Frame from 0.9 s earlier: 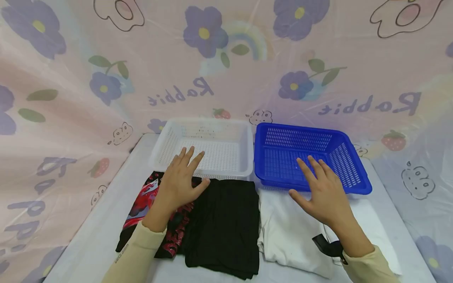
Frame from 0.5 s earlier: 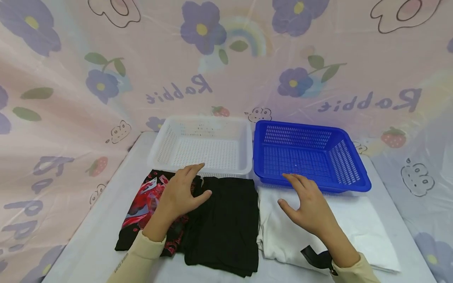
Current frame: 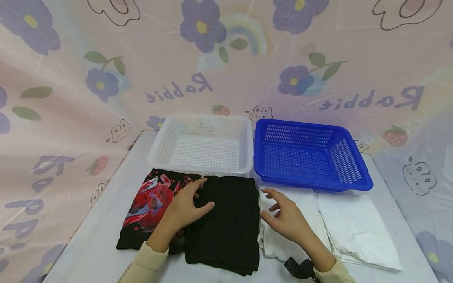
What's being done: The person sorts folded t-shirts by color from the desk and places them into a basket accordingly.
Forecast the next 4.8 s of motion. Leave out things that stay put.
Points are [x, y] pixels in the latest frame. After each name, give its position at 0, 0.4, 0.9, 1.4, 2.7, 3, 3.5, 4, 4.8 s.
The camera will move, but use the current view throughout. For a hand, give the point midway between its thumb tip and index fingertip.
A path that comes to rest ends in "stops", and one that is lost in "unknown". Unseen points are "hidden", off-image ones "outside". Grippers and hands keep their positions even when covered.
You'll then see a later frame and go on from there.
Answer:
plain black folded t-shirt: [224, 221] [224, 221] [224, 221] [224, 221] [228, 220] [228, 221] [228, 221] [229, 223] [235, 213]
left hand: [211, 192] [212, 197] [211, 198] [214, 204] [222, 207] [224, 207] [223, 210] [222, 210] [223, 202]
right hand: [263, 203] [252, 208] [251, 207] [249, 208] [243, 209] [240, 210] [240, 214] [243, 217] [256, 209]

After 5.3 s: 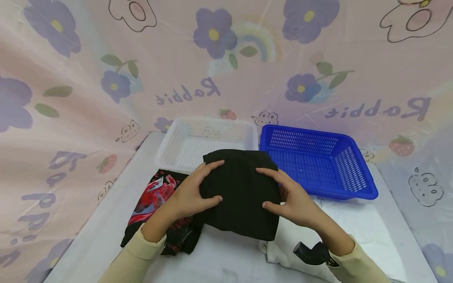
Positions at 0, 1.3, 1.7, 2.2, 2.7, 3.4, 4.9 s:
plain black folded t-shirt: [240, 193] [220, 142] [217, 149] [214, 153] stops
left hand: [224, 180] [209, 128] [207, 141] [206, 147] [206, 149] [199, 142] [150, 188]
right hand: [262, 189] [236, 133] [232, 144] [231, 150] [231, 152] [228, 148] [207, 201]

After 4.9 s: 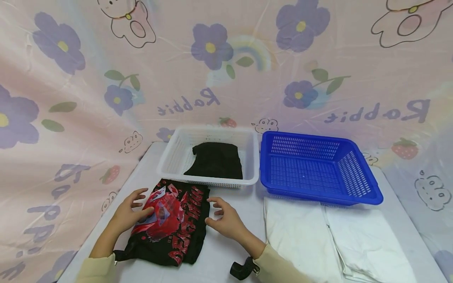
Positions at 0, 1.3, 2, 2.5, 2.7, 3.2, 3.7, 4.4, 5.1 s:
black t-shirt with red print: [171, 220] [172, 219] [172, 220] [171, 219] [170, 218] [170, 219] [168, 225] [178, 213] [191, 181]
left hand: [151, 199] [158, 207] [158, 207] [158, 204] [158, 205] [159, 204] [156, 205] [161, 193] [166, 164]
right hand: [208, 211] [192, 219] [195, 217] [191, 220] [188, 221] [189, 221] [187, 228] [200, 215] [216, 184]

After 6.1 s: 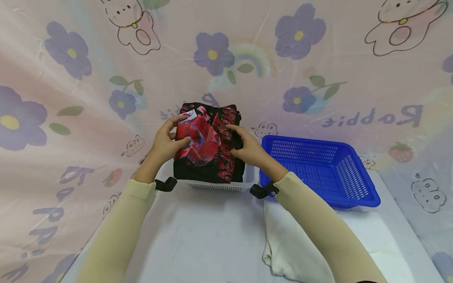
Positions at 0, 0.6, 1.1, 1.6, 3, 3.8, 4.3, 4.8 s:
black t-shirt with red print: [209, 143] [214, 151] [213, 156] stops
left hand: [189, 127] [197, 137] [197, 144] [197, 151] [197, 145] [208, 145] [222, 166] [241, 186]
right hand: [230, 139] [233, 146] [232, 152] [230, 156] [231, 155] [235, 147] [249, 159] [267, 174]

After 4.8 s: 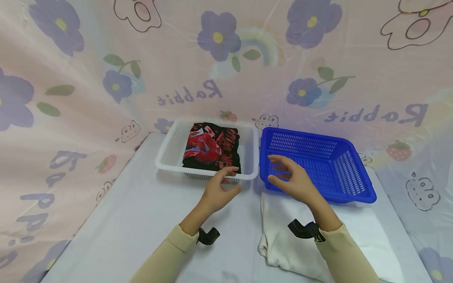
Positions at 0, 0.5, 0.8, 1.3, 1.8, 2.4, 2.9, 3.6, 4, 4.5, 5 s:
left hand: [242, 179] [252, 196] [258, 206] [265, 214] [268, 218] [272, 220] [273, 221] [274, 219] [276, 219] [276, 222] [276, 223]
right hand: [270, 168] [293, 194] [309, 206] [318, 223] [317, 226] [315, 227] [312, 226] [309, 223] stops

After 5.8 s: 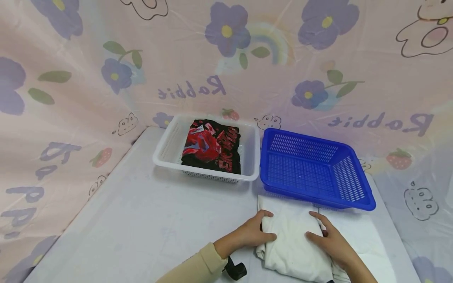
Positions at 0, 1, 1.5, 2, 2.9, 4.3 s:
off-white folded t-shirt: [292, 237] [292, 238] [292, 237] [294, 237] [300, 240] [311, 227]
left hand: [278, 228] [280, 231] [280, 232] [281, 231] [287, 236] [295, 223]
right hand: [312, 224] [306, 226] [304, 226] [307, 227] [312, 230] [328, 219]

